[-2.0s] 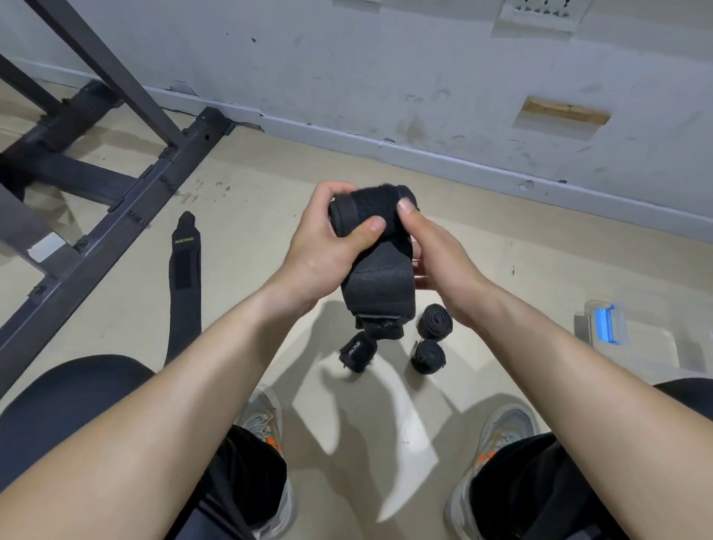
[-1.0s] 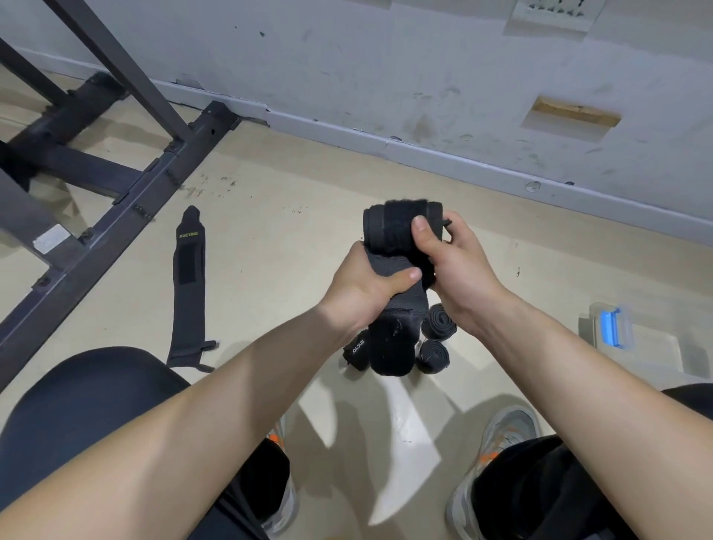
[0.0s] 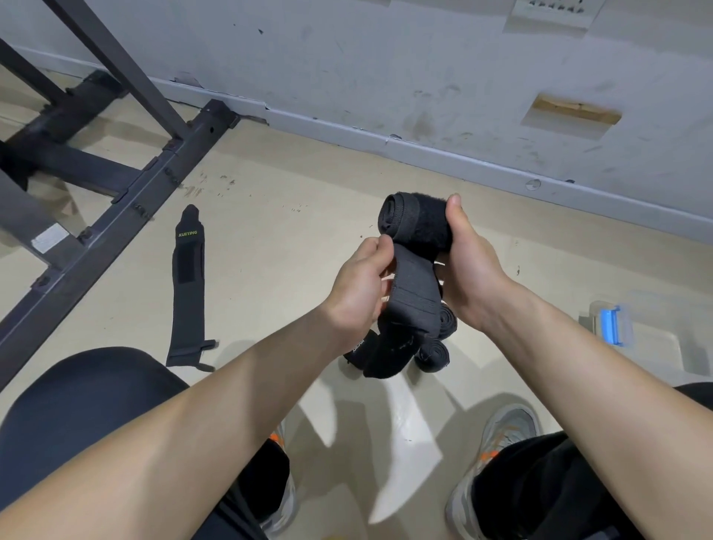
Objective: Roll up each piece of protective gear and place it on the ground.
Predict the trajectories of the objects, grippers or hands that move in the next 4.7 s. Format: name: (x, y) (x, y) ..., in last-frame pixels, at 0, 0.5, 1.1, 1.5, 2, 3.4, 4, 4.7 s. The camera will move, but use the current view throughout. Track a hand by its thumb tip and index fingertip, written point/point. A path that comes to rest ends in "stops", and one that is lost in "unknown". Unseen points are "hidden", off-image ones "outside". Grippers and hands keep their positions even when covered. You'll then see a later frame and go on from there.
black wrist wrap: (414, 262) (427, 259) (395, 256) (392, 237) (405, 235) (393, 237) (416, 248) (420, 258)
left hand: (387, 240)/(398, 258) (389, 233)/(409, 225) (399, 213)/(372, 212) (389, 207)/(369, 184) (398, 223)/(392, 209) (400, 236)/(393, 212) (428, 251)/(422, 239) (441, 273)/(431, 224)
right hand: (449, 194)/(407, 228) (444, 200)/(415, 213) (382, 244)/(386, 259) (399, 244)/(390, 253) (409, 242)/(397, 248) (415, 224)/(412, 223) (426, 215)/(433, 219) (417, 224)/(441, 227)

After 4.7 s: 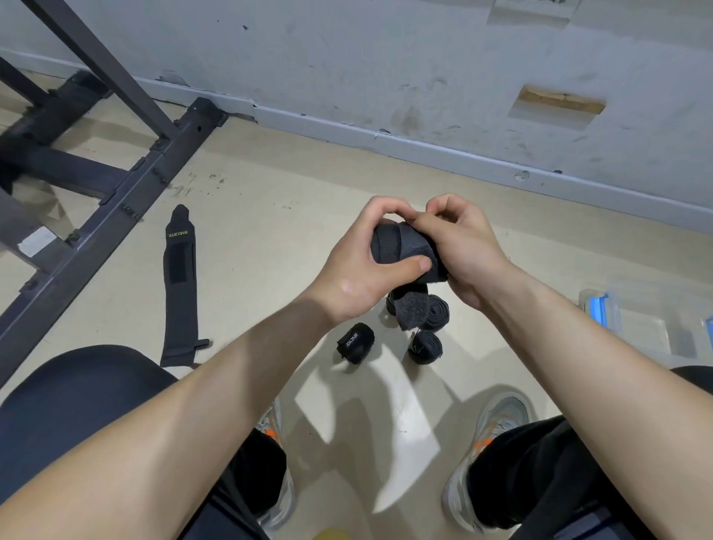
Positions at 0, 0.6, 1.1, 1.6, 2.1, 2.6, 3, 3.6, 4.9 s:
black wrist wrap: (405, 248) (356, 217) (383, 241) (392, 257) (378, 271) (374, 304) (363, 281) (355, 284) (361, 291)
left hand: (426, 263)/(415, 215) (348, 191)/(339, 193) (385, 221)/(377, 217) (386, 220)/(384, 238) (370, 236)/(370, 262) (360, 271)/(370, 296) (332, 295)/(340, 287) (349, 301)/(358, 290) (207, 335)/(209, 336)
right hand: (402, 216)/(426, 217) (409, 270)/(377, 240) (395, 238)/(398, 233) (394, 222)/(389, 231) (384, 234)/(384, 257) (369, 287)/(371, 295) (358, 282)/(374, 269) (354, 294)/(362, 282) (261, 326)/(258, 325)

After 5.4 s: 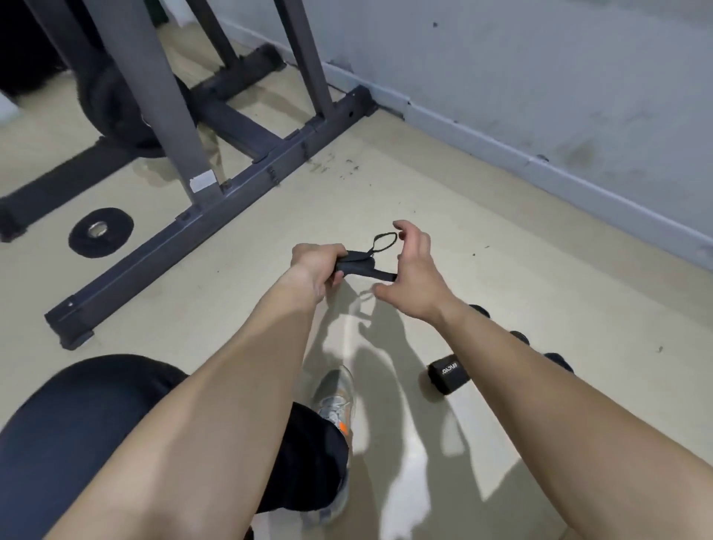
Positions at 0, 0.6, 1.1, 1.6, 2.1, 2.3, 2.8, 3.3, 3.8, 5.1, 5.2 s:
black wrist wrap with yellow lettering: (359, 264) (485, 269) (602, 359) (583, 331) (587, 341) (581, 342) (592, 339) (573, 337) (576, 334) (572, 335) (575, 340)
left hand: (345, 254)/(337, 250) (550, 123)/(512, 195) (703, 225)/(624, 301) (663, 266)/(651, 276) (664, 266)/(661, 272) (655, 271)/(654, 276) (669, 277)/(660, 291) (648, 268)/(648, 279) (651, 254)/(643, 271) (634, 279)/(633, 266) (642, 287)/(635, 275)
right hand: (378, 286)/(392, 227) (540, 176)/(523, 168) outside/(691, 286) outside/(656, 278) outside/(706, 285) outside/(701, 279) (712, 261)/outside (657, 273)/(694, 264) (682, 268)/(682, 258) (691, 267)/(688, 277) (694, 245)/(686, 278)

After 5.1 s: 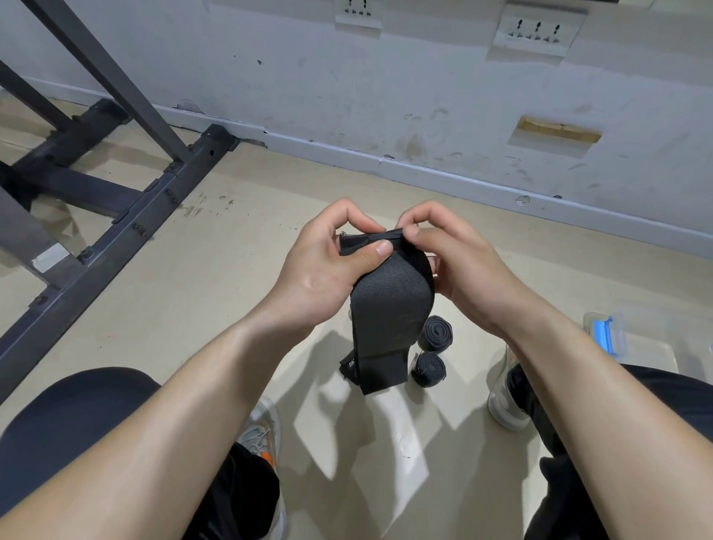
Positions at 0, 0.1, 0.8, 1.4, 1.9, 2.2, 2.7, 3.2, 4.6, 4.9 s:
black wrist wrap with yellow lettering: (390, 301) (393, 304) (388, 298) (394, 306) (375, 301) (392, 303) (376, 298) (390, 300) stops
left hand: (384, 248)/(375, 240) (390, 252)/(378, 246) (384, 250)/(388, 249) (382, 265)/(383, 245) (377, 248)/(375, 242) (387, 256)/(383, 240) (383, 242)/(383, 246) (387, 254)/(378, 236) (383, 260)/(380, 238) (383, 233)/(387, 253)
right hand: (404, 230)/(405, 238) (403, 215)/(406, 238) (397, 241)/(401, 229) (393, 237)/(388, 247) (390, 237)/(380, 245) (394, 224)/(386, 250) (386, 242)/(387, 240) (395, 235)/(388, 243) (389, 223)/(377, 248) (385, 247)/(387, 246)

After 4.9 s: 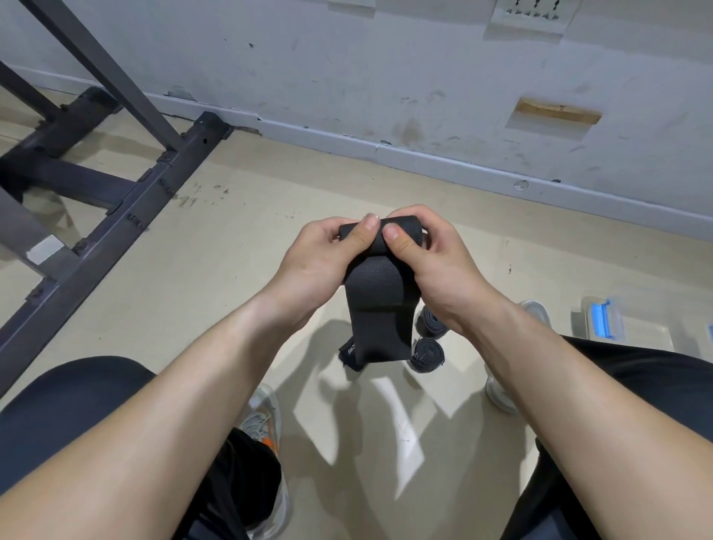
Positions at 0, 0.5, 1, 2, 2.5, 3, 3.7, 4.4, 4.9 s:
left hand: (379, 215)/(383, 236) (383, 237)/(375, 224) (377, 232)/(374, 225) (384, 224)/(372, 223) (380, 234)/(374, 221) (372, 223)/(378, 228) (383, 225)/(381, 235) (374, 226)/(376, 234) (379, 226)/(386, 252)
right hand: (381, 230)/(383, 229) (387, 211)/(388, 235) (391, 208)/(365, 227) (389, 210)/(378, 230) (394, 203)/(363, 229) (380, 235)/(375, 232) (383, 226)/(381, 233) (379, 228)/(381, 232) (369, 232)/(373, 246)

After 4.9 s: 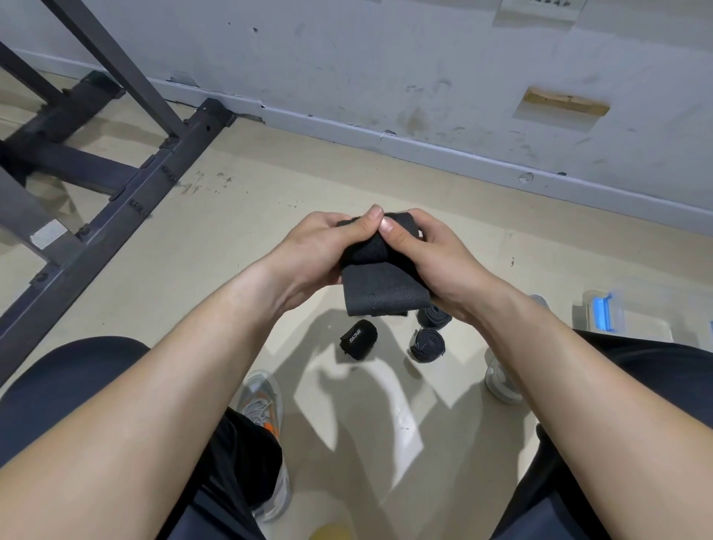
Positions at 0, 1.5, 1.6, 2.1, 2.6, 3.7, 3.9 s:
black wrist wrap with yellow lettering: (383, 264) (352, 233) (366, 248) (390, 285) (390, 278) (378, 266) (379, 264)
left hand: (385, 211)/(391, 239) (356, 188)/(335, 182) (370, 205)/(354, 192) (390, 222)/(375, 210) (384, 211)/(396, 239) (374, 211)/(374, 223) (380, 219)/(369, 211)
right hand: (374, 217)/(378, 232) (400, 227)/(392, 217) (408, 202)/(393, 207) (394, 195)/(373, 225) (385, 213)/(385, 226) (378, 224)/(381, 220) (389, 204)/(376, 222)

